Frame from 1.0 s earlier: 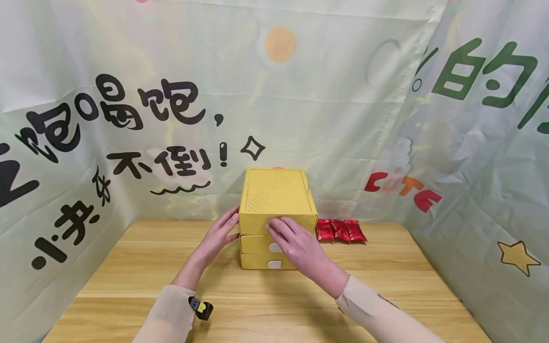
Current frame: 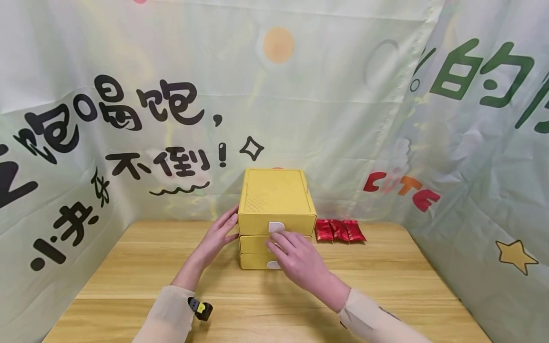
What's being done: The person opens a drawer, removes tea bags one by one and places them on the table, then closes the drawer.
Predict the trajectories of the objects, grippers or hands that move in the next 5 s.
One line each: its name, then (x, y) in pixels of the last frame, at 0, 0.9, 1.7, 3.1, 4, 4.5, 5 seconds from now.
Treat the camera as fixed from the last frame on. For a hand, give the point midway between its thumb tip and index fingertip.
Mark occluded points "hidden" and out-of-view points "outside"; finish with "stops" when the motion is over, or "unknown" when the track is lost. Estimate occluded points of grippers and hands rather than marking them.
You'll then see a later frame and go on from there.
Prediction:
yellow drawer with white handle: (263, 245) (267, 245) (269, 248) (276, 260) (276, 267) stops
right hand: (277, 246) (278, 249) (279, 252) (279, 274) (276, 292) (272, 302) (273, 301)

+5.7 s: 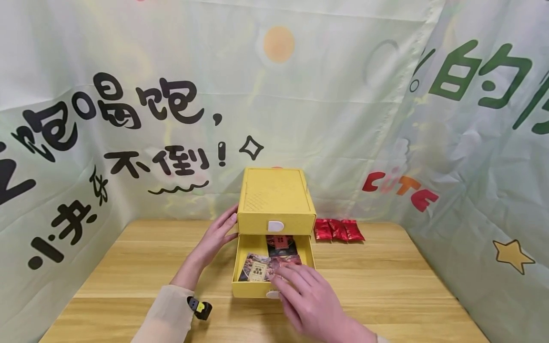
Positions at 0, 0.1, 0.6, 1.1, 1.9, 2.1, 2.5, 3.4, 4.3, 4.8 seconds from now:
black tea bag with pink label: (287, 262) (287, 262) (287, 262) (287, 262) (285, 268) (285, 268) (285, 267) (284, 266) (289, 263) (294, 252)
right hand: (279, 287) (281, 278) (287, 256) (288, 257) (289, 268) (290, 268) (289, 269) (287, 267) (293, 262) (301, 252)

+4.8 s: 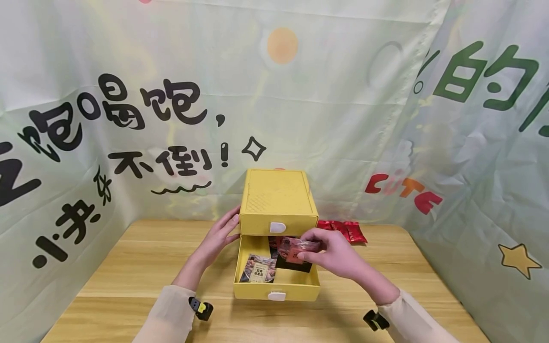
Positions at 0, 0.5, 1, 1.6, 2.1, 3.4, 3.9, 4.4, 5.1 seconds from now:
black tea bag with pink label: (296, 254) (316, 249) (333, 249) (338, 254) (334, 258) stops
right hand: (303, 253) (321, 245) (341, 243) (347, 250) (340, 256) (338, 253) (340, 251) (340, 254) (339, 256)

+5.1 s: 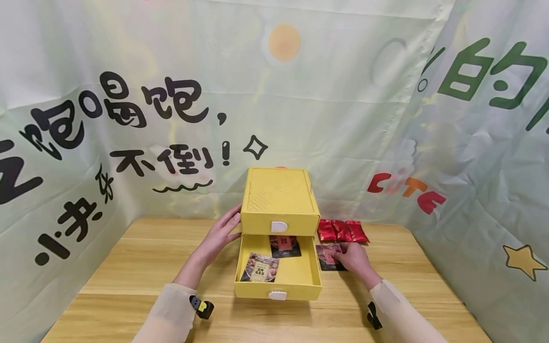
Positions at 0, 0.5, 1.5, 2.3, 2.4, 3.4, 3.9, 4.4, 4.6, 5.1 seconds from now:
right hand: (341, 255) (344, 247) (338, 233) (292, 253) (288, 255) (271, 267) (269, 269) stops

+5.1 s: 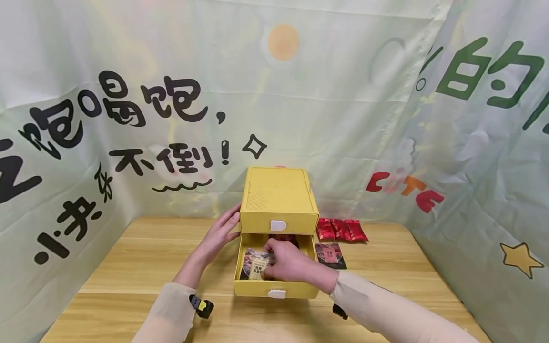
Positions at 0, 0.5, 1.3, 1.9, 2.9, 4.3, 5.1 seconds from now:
black tea bag with cream label: (258, 266) (259, 266) (266, 262) (277, 252) (308, 242) (350, 247) (359, 254)
right hand: (267, 268) (266, 265) (274, 260) (286, 249) (317, 240) (360, 246) (369, 253)

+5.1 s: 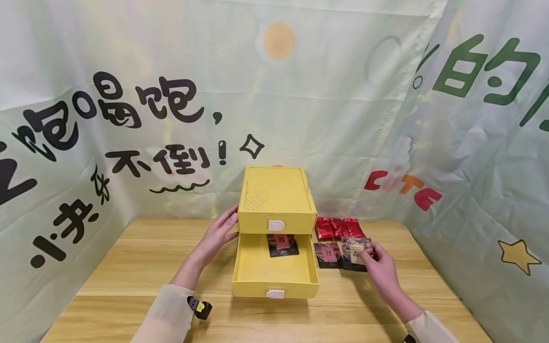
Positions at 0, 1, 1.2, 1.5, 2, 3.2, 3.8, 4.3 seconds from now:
right hand: (367, 252) (366, 249) (365, 250) (366, 247) (364, 248) (367, 251) (367, 246) (358, 236)

